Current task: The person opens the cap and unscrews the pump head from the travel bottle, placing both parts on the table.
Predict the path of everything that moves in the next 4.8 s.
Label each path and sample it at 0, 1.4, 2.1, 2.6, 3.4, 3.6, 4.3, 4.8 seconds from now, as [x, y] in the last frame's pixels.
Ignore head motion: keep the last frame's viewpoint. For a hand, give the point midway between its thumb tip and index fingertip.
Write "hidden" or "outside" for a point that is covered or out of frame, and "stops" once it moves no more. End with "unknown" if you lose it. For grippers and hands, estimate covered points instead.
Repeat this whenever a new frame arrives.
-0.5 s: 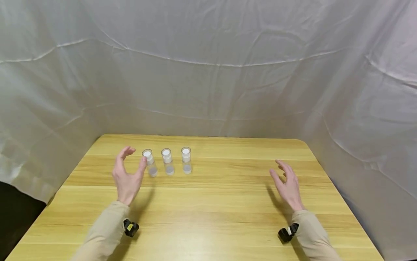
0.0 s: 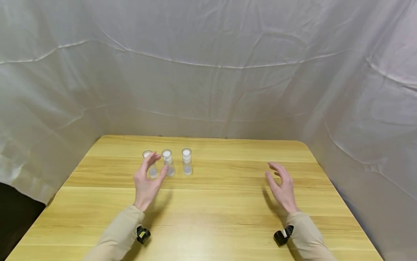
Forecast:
clear travel bottle: [188, 167] [188, 167] [187, 167] [188, 167] [207, 185] [209, 188] stops
clear plastic cap: [186, 154] [186, 154] [186, 154] [187, 155] [207, 171] [210, 175] stops
white pump head: [186, 157] [186, 157] [186, 156] [187, 157] [207, 173] [210, 177] stops
left hand: [163, 159] [189, 166] [190, 164] [191, 166] [210, 183] [212, 187] stops
right hand: [269, 168] [251, 168] [250, 169] [250, 169] [244, 170] [239, 171] [218, 171] [211, 174]

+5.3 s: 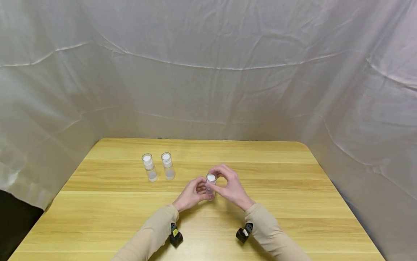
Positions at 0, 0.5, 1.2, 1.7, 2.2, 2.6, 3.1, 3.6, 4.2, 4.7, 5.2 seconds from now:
clear plastic cap: [211, 179] [211, 179] [211, 179] [211, 178] [212, 177] [212, 175] [214, 170] [233, 154] [256, 158] [258, 165] [259, 167]
right hand: [208, 180] [209, 180] [210, 180] [209, 179] [209, 179] [210, 177] [212, 171] [231, 154] [255, 157] [257, 164] [257, 165]

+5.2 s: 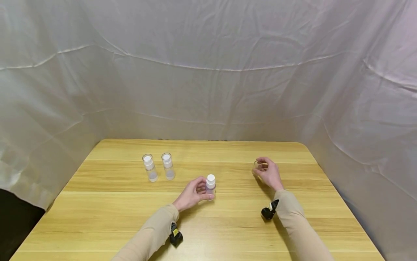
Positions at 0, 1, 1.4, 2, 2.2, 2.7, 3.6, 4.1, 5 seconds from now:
right hand: [257, 165] [221, 174] [214, 182] [211, 181] [210, 181] stops

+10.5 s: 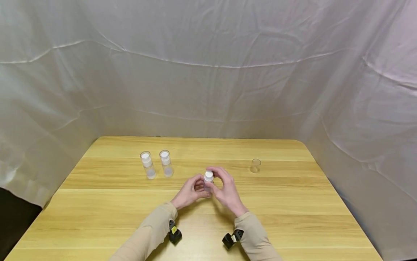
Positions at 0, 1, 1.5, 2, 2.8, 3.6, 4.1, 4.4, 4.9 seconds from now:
clear travel bottle: [208, 189] [209, 187] [208, 187] [208, 187] [209, 187] [208, 165] stops
white pump head: [208, 177] [224, 167] [229, 167] [229, 167] [218, 167] stops
left hand: [211, 189] [212, 189] [211, 189] [211, 189] [211, 189] [211, 166] [212, 164] [212, 162] [206, 160]
right hand: [207, 176] [226, 164] [230, 164] [231, 163] [232, 165] [233, 174] stops

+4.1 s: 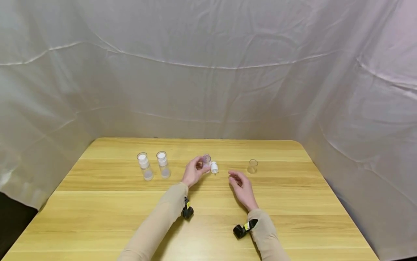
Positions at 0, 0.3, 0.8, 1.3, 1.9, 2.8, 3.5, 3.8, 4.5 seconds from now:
clear travel bottle with white pump and cap: [164, 165] [164, 165] [164, 165] [164, 165] [164, 165] [164, 165] [169, 168] [180, 173] [201, 183]
left hand: [209, 164] [209, 163] [203, 161] [177, 156] [168, 157] [168, 164] [175, 169] [186, 173] [207, 184]

